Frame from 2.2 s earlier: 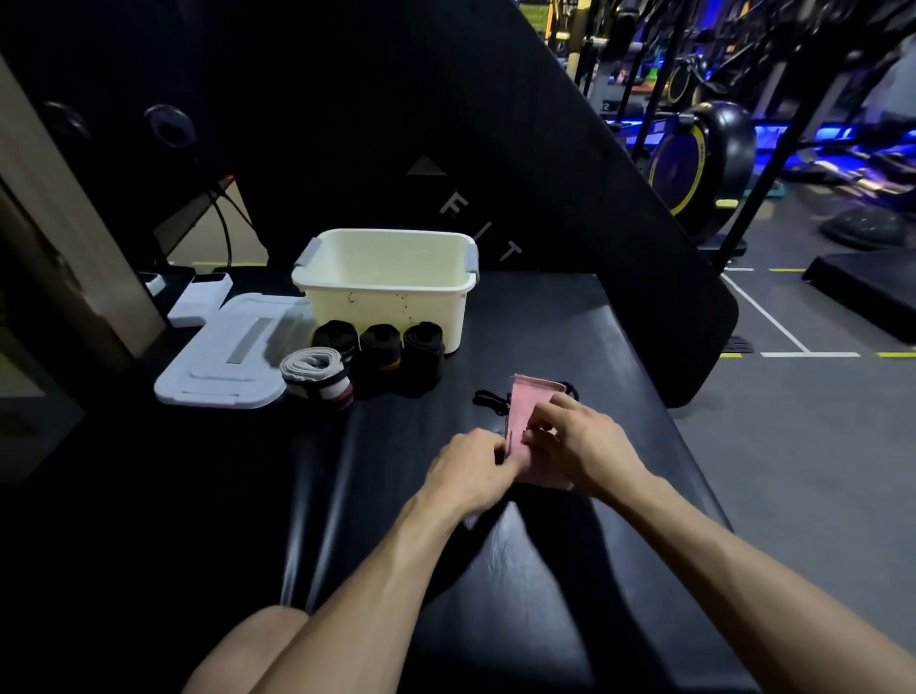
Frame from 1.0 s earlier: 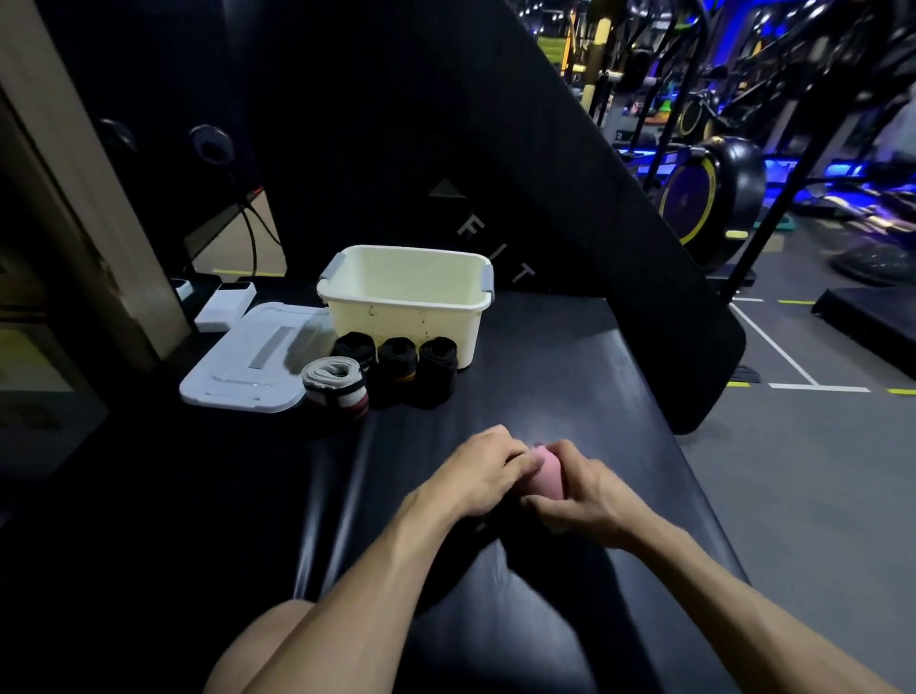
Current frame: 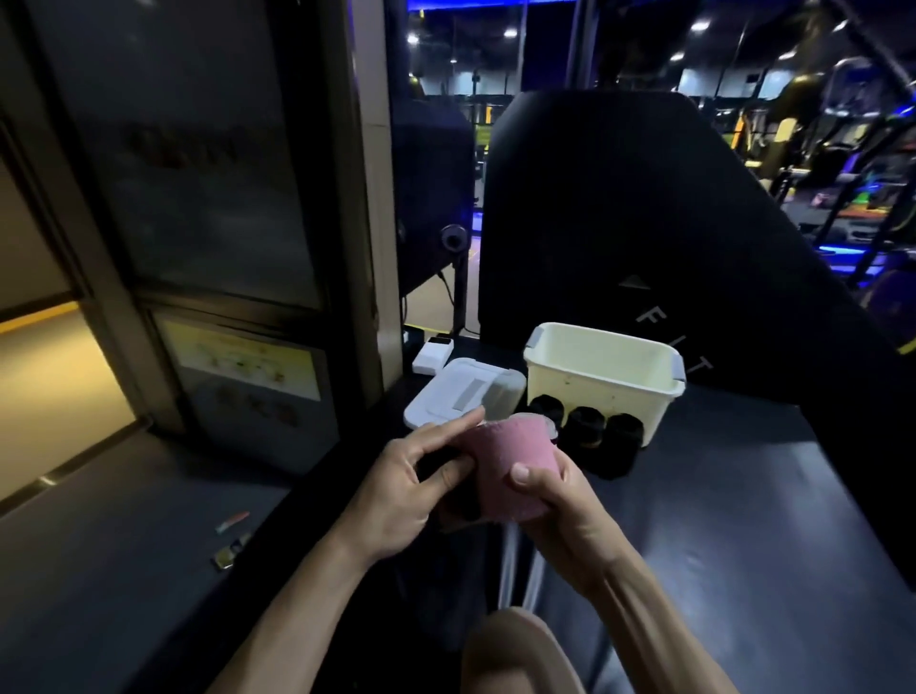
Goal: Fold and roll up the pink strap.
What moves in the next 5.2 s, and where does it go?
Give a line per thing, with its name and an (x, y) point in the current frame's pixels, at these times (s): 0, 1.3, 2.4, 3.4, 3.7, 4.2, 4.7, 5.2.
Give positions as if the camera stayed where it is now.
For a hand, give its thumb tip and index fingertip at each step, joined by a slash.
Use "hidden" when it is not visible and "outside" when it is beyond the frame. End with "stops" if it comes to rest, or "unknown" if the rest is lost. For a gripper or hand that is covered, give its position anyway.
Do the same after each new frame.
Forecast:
pink strap with black loops: (510, 467) (389, 455) (382, 468) (393, 476) (400, 467) (396, 468) (383, 473) (372, 472)
left hand: (472, 459)/(482, 410) (373, 448)/(365, 413) (361, 450)/(365, 426) (397, 521)/(389, 423) (399, 503)/(381, 419) (364, 472)/(353, 473) (320, 448)/(317, 457) (347, 453)/(348, 462)
right hand: (504, 466)/(485, 440) (382, 457)/(391, 423) (399, 439)/(361, 443) (394, 452)/(365, 461) (388, 456)/(367, 462) (375, 464)/(382, 460) (378, 456)/(354, 457) (373, 462)/(349, 460)

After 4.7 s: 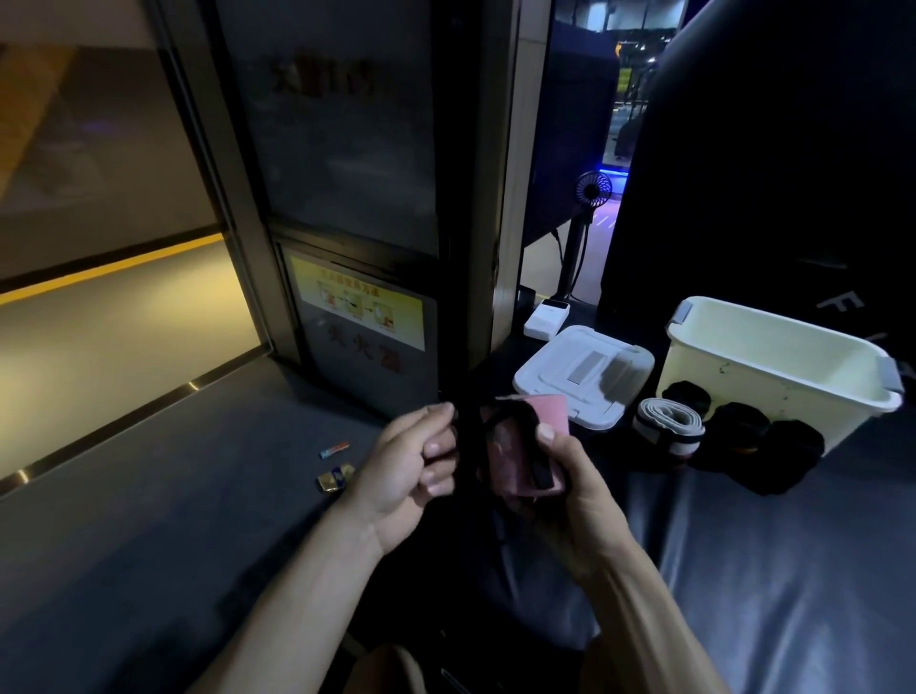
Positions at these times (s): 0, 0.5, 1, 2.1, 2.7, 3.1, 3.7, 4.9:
pink strap with black loops: (525, 446) (513, 443) (509, 453) (520, 475) (523, 469) (518, 475) (487, 510) (488, 438)
left hand: (456, 406)/(453, 415) (482, 416)/(482, 425) (490, 428)/(476, 423) (488, 430)/(481, 444) (485, 427)/(506, 418) (504, 428)/(502, 423) (488, 458)/(490, 462) (480, 447)/(471, 401)
right hand: (533, 429)/(491, 421) (531, 436)/(483, 423) (523, 426)/(480, 437) (531, 435)/(500, 487) (540, 428)/(524, 484) (528, 426)/(508, 479) (496, 449)/(472, 482) (518, 429)/(498, 445)

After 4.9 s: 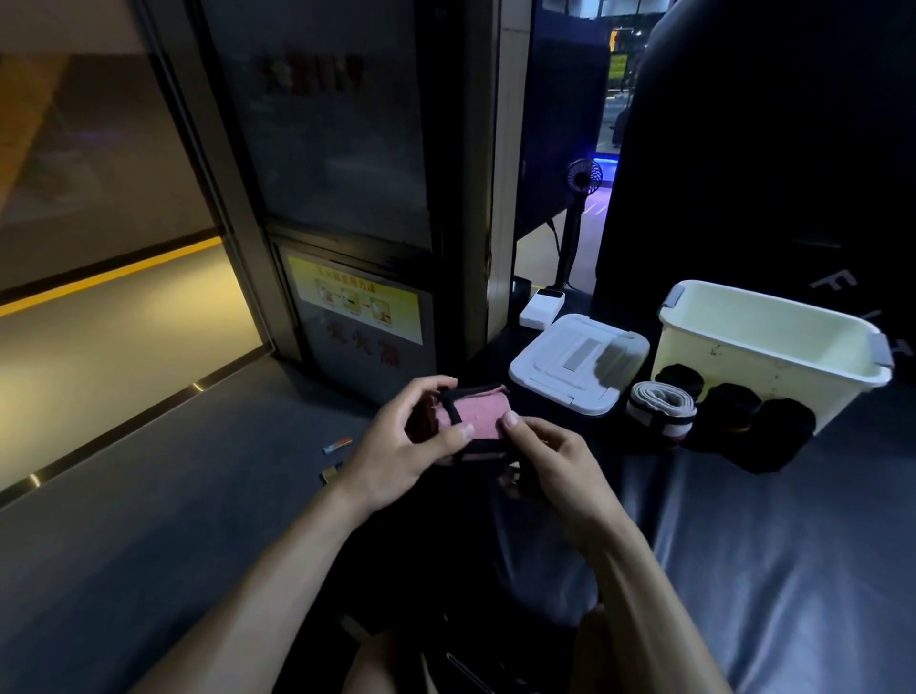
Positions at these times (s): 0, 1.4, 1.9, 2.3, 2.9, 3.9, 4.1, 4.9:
pink strap with black loops: (477, 422) (475, 432) (439, 428) (441, 436) (472, 434) (496, 445) (505, 448) (493, 465)
left hand: (469, 430)/(460, 387) (444, 428)/(479, 426) (417, 419)/(439, 415) (423, 429)/(431, 416) (442, 436)/(472, 431) (487, 394)/(503, 399) (485, 410)/(493, 389) (480, 431)/(481, 418)
right hand: (506, 412)/(487, 429) (512, 411)/(518, 414) (483, 438)/(490, 421) (512, 412)/(515, 416) (507, 431)/(523, 426) (515, 413)/(479, 405) (521, 417)/(489, 412) (500, 434)/(492, 428)

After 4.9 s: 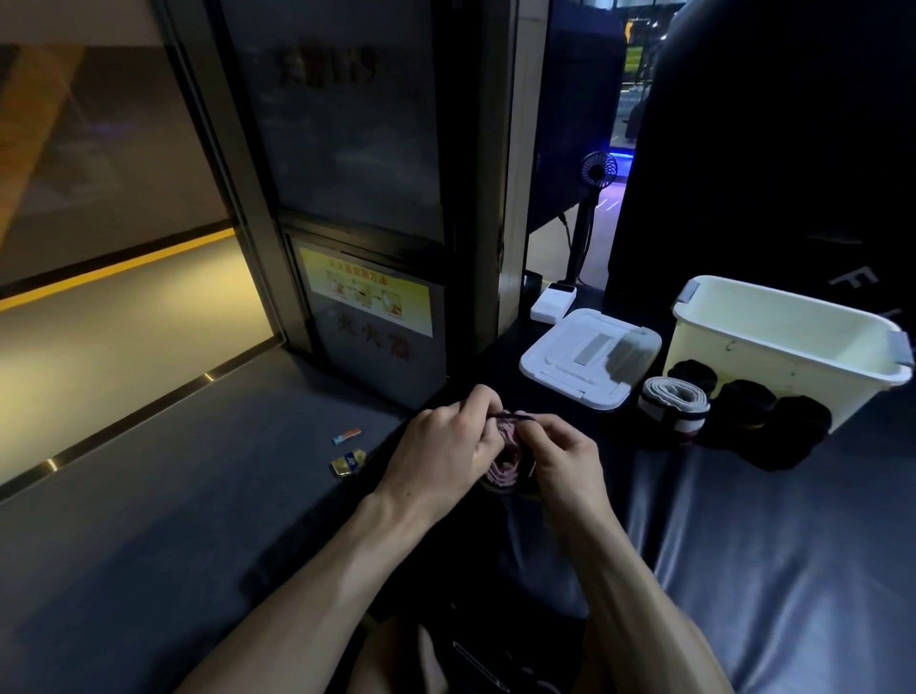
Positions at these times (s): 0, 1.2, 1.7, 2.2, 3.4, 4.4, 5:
pink strap with black loops: (505, 455) (484, 461) (489, 458) (502, 449) (532, 400) (516, 409) (472, 438)
left hand: (493, 421)/(494, 408) (473, 425)/(471, 430) (465, 435)/(470, 444) (471, 438)/(483, 450) (505, 405)/(519, 413) (487, 356)/(486, 373) (509, 392)/(496, 403)
right hand: (512, 425)/(505, 419) (504, 415)/(480, 426) (494, 427)/(477, 428) (505, 401)/(491, 422) (522, 407)/(520, 390) (502, 414)/(506, 390) (452, 466)/(470, 419)

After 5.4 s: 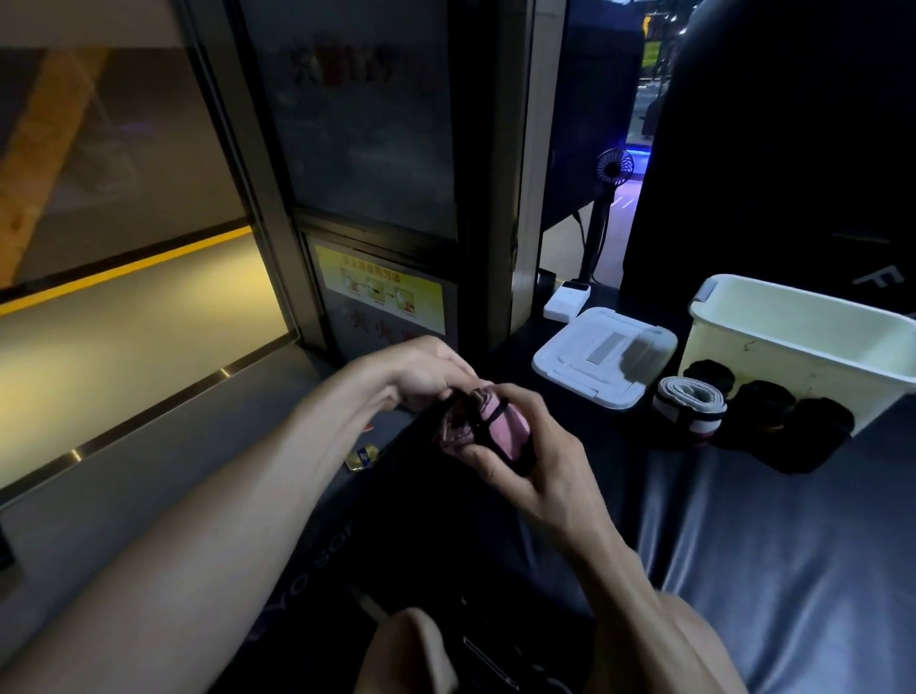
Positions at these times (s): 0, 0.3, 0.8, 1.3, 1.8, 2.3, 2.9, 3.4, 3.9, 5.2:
pink strap with black loops: (484, 425) (506, 415) (531, 401) (542, 396) (553, 393) (536, 399) (527, 407) (532, 410) (536, 426) (528, 426)
left hand: (490, 387)/(481, 401) (486, 402)/(472, 423) (498, 375)/(502, 388) (511, 385)/(523, 388) (543, 397)/(528, 412) (531, 396)/(511, 381) (501, 415)/(516, 397) (508, 414)/(515, 397) (510, 420)/(524, 398) (509, 415)/(515, 402)
right hand: (468, 454)/(489, 392) (504, 416)/(516, 385) (550, 382)/(533, 369) (517, 411)/(544, 376) (541, 397)/(556, 377) (530, 406)/(542, 372) (518, 418)/(528, 375) (516, 422)/(530, 390) (524, 417)/(548, 406) (534, 420)/(555, 413)

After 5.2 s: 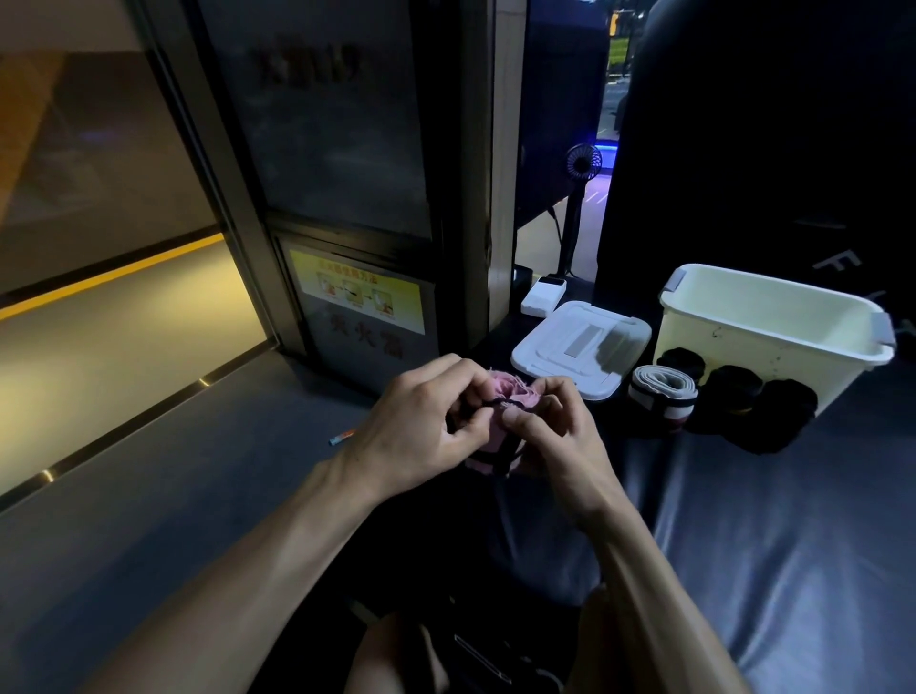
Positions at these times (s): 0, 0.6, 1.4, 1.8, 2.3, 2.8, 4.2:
pink strap with black loops: (501, 421) (521, 405) (509, 412) (514, 418) (503, 409) (514, 407) (547, 395)
left hand: (481, 410)/(487, 397) (504, 412)/(494, 404) (496, 394)/(497, 378) (509, 416)/(504, 404) (486, 416)/(467, 372) (509, 403)/(488, 390) (546, 401)/(520, 357)
right hand: (506, 414)/(527, 406) (510, 413)/(534, 402) (513, 402)/(522, 392) (508, 415)/(532, 401) (531, 380)/(494, 374) (541, 379)/(492, 381) (573, 378)/(508, 369)

